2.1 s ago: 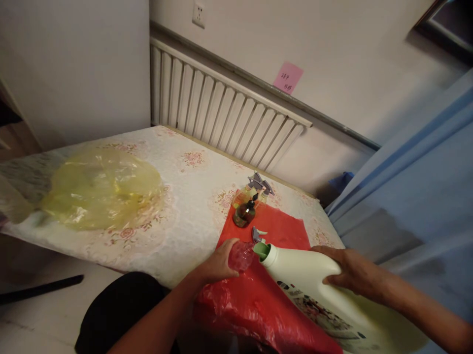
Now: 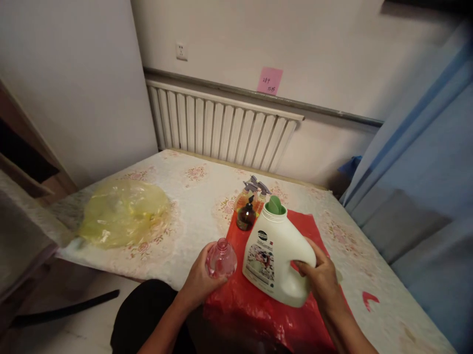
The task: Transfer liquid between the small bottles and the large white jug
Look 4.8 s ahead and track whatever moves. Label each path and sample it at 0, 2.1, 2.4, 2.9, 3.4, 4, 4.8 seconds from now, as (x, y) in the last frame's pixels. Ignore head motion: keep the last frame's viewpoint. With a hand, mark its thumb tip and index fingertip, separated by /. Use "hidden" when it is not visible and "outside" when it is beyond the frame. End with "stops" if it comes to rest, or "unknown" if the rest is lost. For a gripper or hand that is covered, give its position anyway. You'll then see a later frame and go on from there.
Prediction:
large white jug with green spout: (276, 254) (259, 253) stops
clear pink spray bottle: (221, 260) (298, 316) (312, 323) (317, 322) (321, 322) (320, 315) (317, 306)
grey trigger spray head with tube: hidden (280, 228) (356, 215) (447, 236) (372, 272) (364, 285) (359, 275)
left hand: (226, 273)/(219, 244) (312, 350)/(291, 294) outside/(312, 296) unknown
right hand: (295, 259)/(300, 238) (277, 232)/(277, 232) (348, 228)/(338, 221) (427, 255)/(393, 233) (363, 294)/(340, 266) (349, 306)/(332, 278) (337, 297)/(333, 269)

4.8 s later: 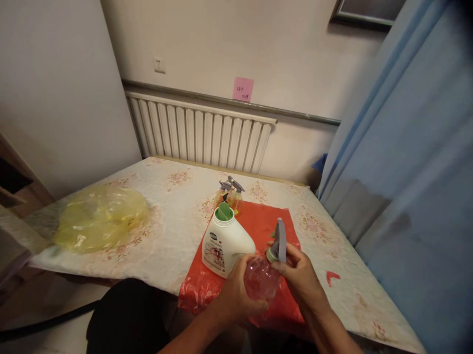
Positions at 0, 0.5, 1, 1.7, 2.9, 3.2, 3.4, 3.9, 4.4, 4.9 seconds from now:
grey trigger spray head with tube: (279, 243) (277, 239) (276, 240) (280, 240) (280, 241) (280, 241) (280, 243) (291, 258) (282, 258) (282, 250)
left hand: (267, 304)/(262, 259) (267, 301)/(260, 255) (267, 296)/(258, 255) (266, 291)/(255, 254) (265, 290)/(256, 253) (267, 287)/(256, 252) (267, 290)/(254, 253) (269, 309)/(261, 259) stops
right hand: (269, 264)/(273, 245) (276, 252)/(270, 242) (269, 253)/(271, 244) (273, 255)/(276, 245) (293, 263)/(293, 250) (290, 267)/(291, 257) (290, 275)/(290, 262) (288, 260)/(276, 243) (275, 276)/(272, 251) (272, 273)/(270, 244)

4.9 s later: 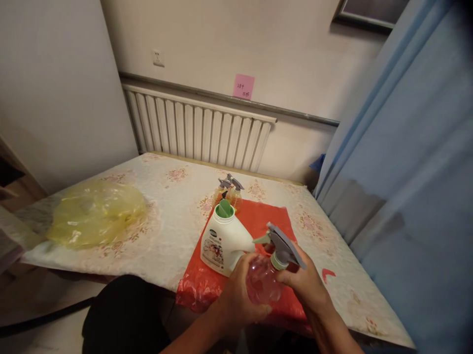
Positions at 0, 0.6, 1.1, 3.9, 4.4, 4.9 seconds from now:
clear pink spray bottle: (265, 280) (266, 283) (270, 285) (282, 208) stops
grey trigger spray head with tube: (282, 247) (290, 248) (295, 251) (291, 194) stops
left hand: (268, 307)/(263, 256) (275, 308)/(267, 259) (290, 301)/(277, 262) unknown
right hand: (273, 270)/(270, 241) (282, 276)/(274, 253) (279, 269)/(278, 258) (284, 203)/(287, 201) (257, 213)/(259, 209) (218, 212)/(222, 204)

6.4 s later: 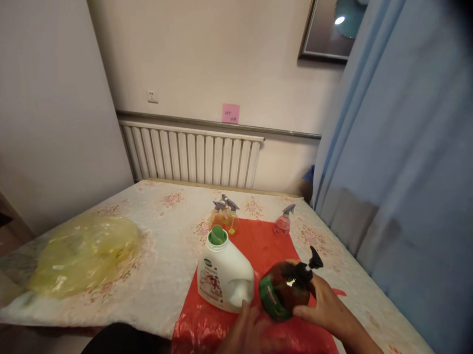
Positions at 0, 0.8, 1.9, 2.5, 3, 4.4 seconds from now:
brown bottle with green label: (283, 290) (274, 329) (257, 328) (254, 328) (253, 331) (213, 332)
black pump head: (310, 265) (305, 295) (280, 299) (278, 296) (277, 290) (253, 257)
right hand: (293, 307)/(283, 268) (286, 299)/(282, 302) (275, 321)/(272, 287) (270, 312)/(272, 287) (268, 309)/(270, 286) (248, 255)/(250, 252)

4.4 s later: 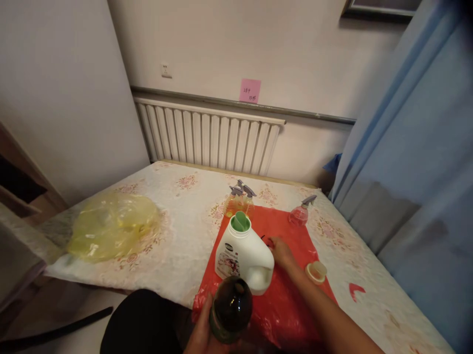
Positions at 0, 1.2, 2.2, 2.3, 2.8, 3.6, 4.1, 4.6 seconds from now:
large white jug with green spout: (243, 256) (240, 258) (258, 244) (265, 250) (263, 268) (267, 266) (265, 263) (270, 261)
brown bottle with green label: (231, 308) (192, 226) (208, 235) (212, 237) (219, 246) stops
left hand: (219, 292)/(239, 297) (181, 224)/(195, 221) (197, 230)/(211, 231) (200, 232)/(215, 233) (208, 236)/(224, 240) stops
right hand: (264, 241)/(266, 238) (250, 265)/(256, 260) (272, 247)/(280, 249) (279, 250)/(285, 251) (278, 258)/(284, 263) (275, 255)/(278, 259) (272, 251)/(277, 257) (277, 252)/(281, 252)

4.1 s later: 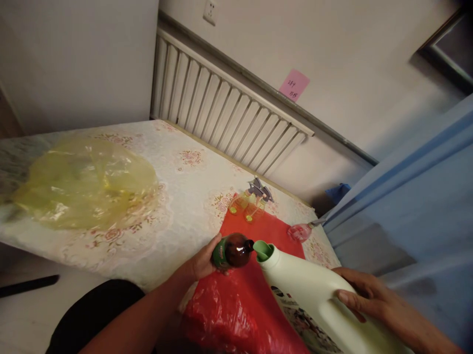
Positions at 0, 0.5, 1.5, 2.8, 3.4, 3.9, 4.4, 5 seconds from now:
large white jug with green spout: (327, 305) (328, 302) (333, 299) stops
right hand: (334, 291)/(325, 293) (335, 292)/(329, 288) (335, 284)/(329, 284) (334, 281)/(332, 285) (332, 278)/(330, 282) stops

